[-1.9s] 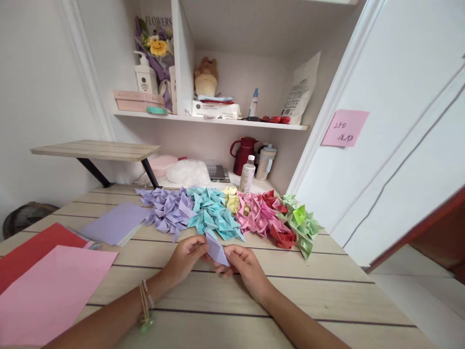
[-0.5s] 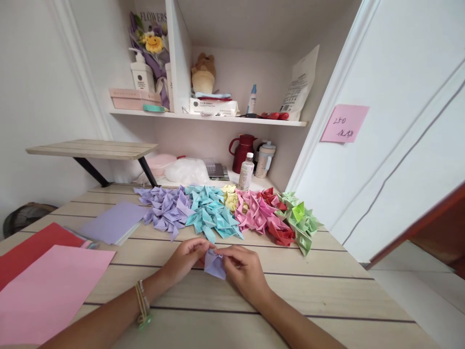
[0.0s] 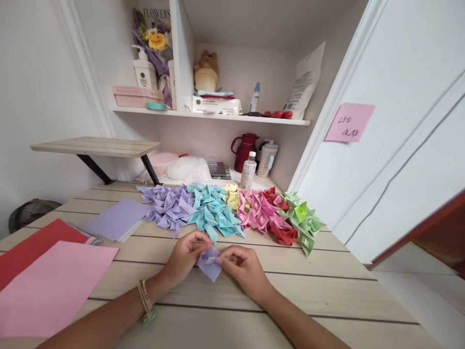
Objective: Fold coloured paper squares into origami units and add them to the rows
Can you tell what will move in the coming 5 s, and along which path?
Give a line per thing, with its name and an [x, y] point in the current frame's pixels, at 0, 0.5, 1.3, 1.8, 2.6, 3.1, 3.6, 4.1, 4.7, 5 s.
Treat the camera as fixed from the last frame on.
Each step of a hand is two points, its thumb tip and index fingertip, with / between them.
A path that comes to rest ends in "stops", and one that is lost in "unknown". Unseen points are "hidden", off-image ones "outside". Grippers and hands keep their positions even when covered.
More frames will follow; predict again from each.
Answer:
purple origami unit: [210, 264] [217, 252] [217, 249] [216, 250] [218, 254] [215, 258] [219, 253] [217, 255] [214, 251] [214, 249]
left hand: [211, 245]/[209, 243] [212, 247]/[215, 248] [217, 254]/[218, 250] [215, 253]/[219, 242] [216, 256]/[218, 250] [212, 249]/[213, 253] [213, 247]/[215, 239] [218, 270]/[218, 251] [214, 251]/[211, 242] [213, 246]/[209, 242]
right hand: [217, 261]/[217, 264] [223, 251]/[223, 252] [224, 254]/[218, 245] [224, 254]/[218, 240] [224, 255]/[222, 244] [225, 259]/[221, 260] [229, 255]/[228, 257] [226, 258]/[227, 258] [219, 262]/[220, 241] [222, 256]/[218, 244]

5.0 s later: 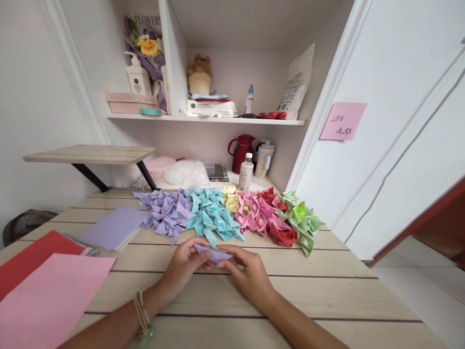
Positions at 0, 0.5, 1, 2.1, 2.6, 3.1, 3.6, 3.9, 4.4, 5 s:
purple origami unit: [213, 255] [197, 215] hidden hidden hidden hidden hidden hidden hidden hidden
pink paper square: [49, 297] [49, 297] [32, 313] [181, 238] [221, 235] [212, 231] [213, 235] stops
left hand: [211, 252]/[207, 248] [216, 271]/[212, 245] [215, 274]/[213, 246] unknown
right hand: [221, 262]/[217, 250] [207, 219]/[205, 219] outside/[4, 308] [198, 238]/[185, 236] [239, 244]/[234, 236] [233, 240]/[234, 245] [235, 242]/[242, 223] [229, 252]/[237, 223] [223, 259]/[219, 247] [223, 254]/[225, 248]

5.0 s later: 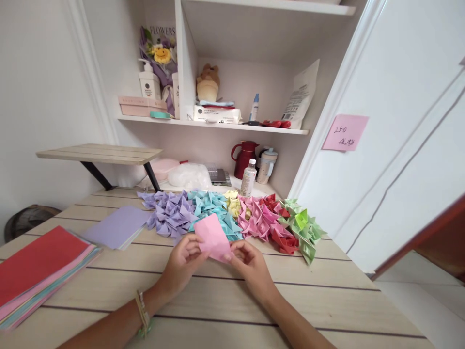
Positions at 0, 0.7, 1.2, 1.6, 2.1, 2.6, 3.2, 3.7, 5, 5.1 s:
pink paper square: [214, 238] [218, 251] [215, 242] [221, 253] [224, 261] [223, 279] [225, 277] [225, 270] [220, 255] [219, 254]
left hand: [208, 254]/[203, 243] [207, 254]/[211, 244] [208, 252]/[206, 246] [212, 253]/[212, 248] [211, 256]/[212, 258] [216, 257]/[218, 259] [217, 263]/[218, 267] [217, 260]/[218, 261] [208, 252]/[210, 250] [211, 257]/[212, 248]
right hand: [227, 257]/[229, 251] [226, 271]/[223, 252] [226, 260]/[229, 252] [229, 257]/[232, 246] [228, 262]/[225, 243] [231, 267]/[224, 266] [229, 271]/[221, 254] [228, 272]/[223, 241] [229, 257]/[226, 244] [229, 259]/[225, 243]

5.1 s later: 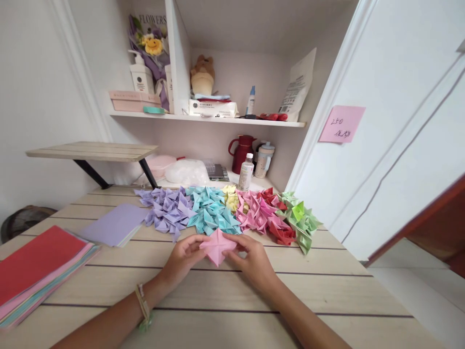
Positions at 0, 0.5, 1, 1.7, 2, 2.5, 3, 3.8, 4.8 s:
pink paper square: [217, 247] [214, 247] [218, 255] [212, 252] [217, 257] [217, 261] [220, 259] [221, 248] [216, 259]
left hand: [209, 251]/[210, 242] [209, 248]/[209, 255] [207, 250]/[211, 250] [214, 256]/[213, 245] [214, 257]/[212, 241] [213, 258]/[211, 240] [214, 258]/[210, 256] [211, 255]/[216, 250] [213, 253]/[212, 248]
right hand: [227, 252]/[223, 237] [226, 252]/[224, 253] [226, 249]/[222, 246] [221, 256]/[217, 257] [223, 254]/[219, 261] [223, 260]/[216, 254] [225, 257]/[218, 251] [227, 249]/[226, 244] [223, 254]/[221, 250]

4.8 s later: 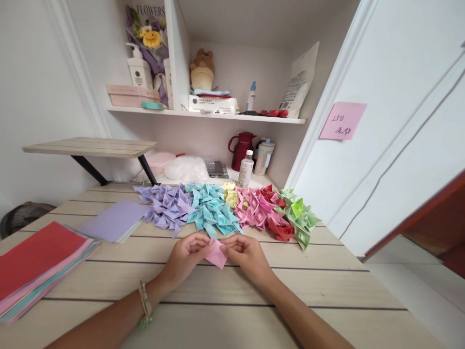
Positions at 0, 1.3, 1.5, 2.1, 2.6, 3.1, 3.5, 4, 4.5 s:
pink paper square: [216, 254] [214, 234] [215, 235] [211, 239] [211, 242] [213, 237] [213, 245] stops
left hand: [212, 248]/[211, 244] [211, 241]/[207, 241] [212, 244]/[207, 243] [207, 241]/[212, 233] [211, 245]/[212, 235] [211, 245]/[211, 240] [215, 254]/[216, 239] [217, 254]/[216, 241] [212, 246]/[204, 237]
right hand: [223, 249]/[221, 246] [221, 245]/[220, 241] [224, 241]/[221, 241] [223, 242]/[217, 244] [220, 249]/[219, 249] [221, 245]/[219, 247] stops

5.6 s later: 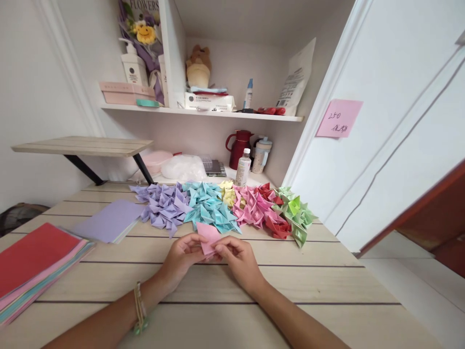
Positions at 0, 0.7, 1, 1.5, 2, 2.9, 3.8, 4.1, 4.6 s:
pink paper square: [209, 238] [211, 241] [210, 245] [210, 239] [209, 241] [211, 244] [214, 249] stops
left hand: [211, 253]/[206, 244] [207, 245]/[207, 237] [208, 248]/[210, 245] [205, 242]/[208, 240] [208, 255]/[208, 244] [209, 245]/[211, 247] [211, 250]/[212, 252] [212, 248]/[213, 256] [213, 252]/[212, 248]
right hand: [215, 247]/[213, 250] [215, 249]/[219, 239] [221, 247]/[219, 247] [220, 247]/[217, 245] [222, 244]/[219, 244] [219, 245]/[217, 234] [217, 254]/[210, 241] [219, 251]/[208, 242] [219, 253]/[212, 245]

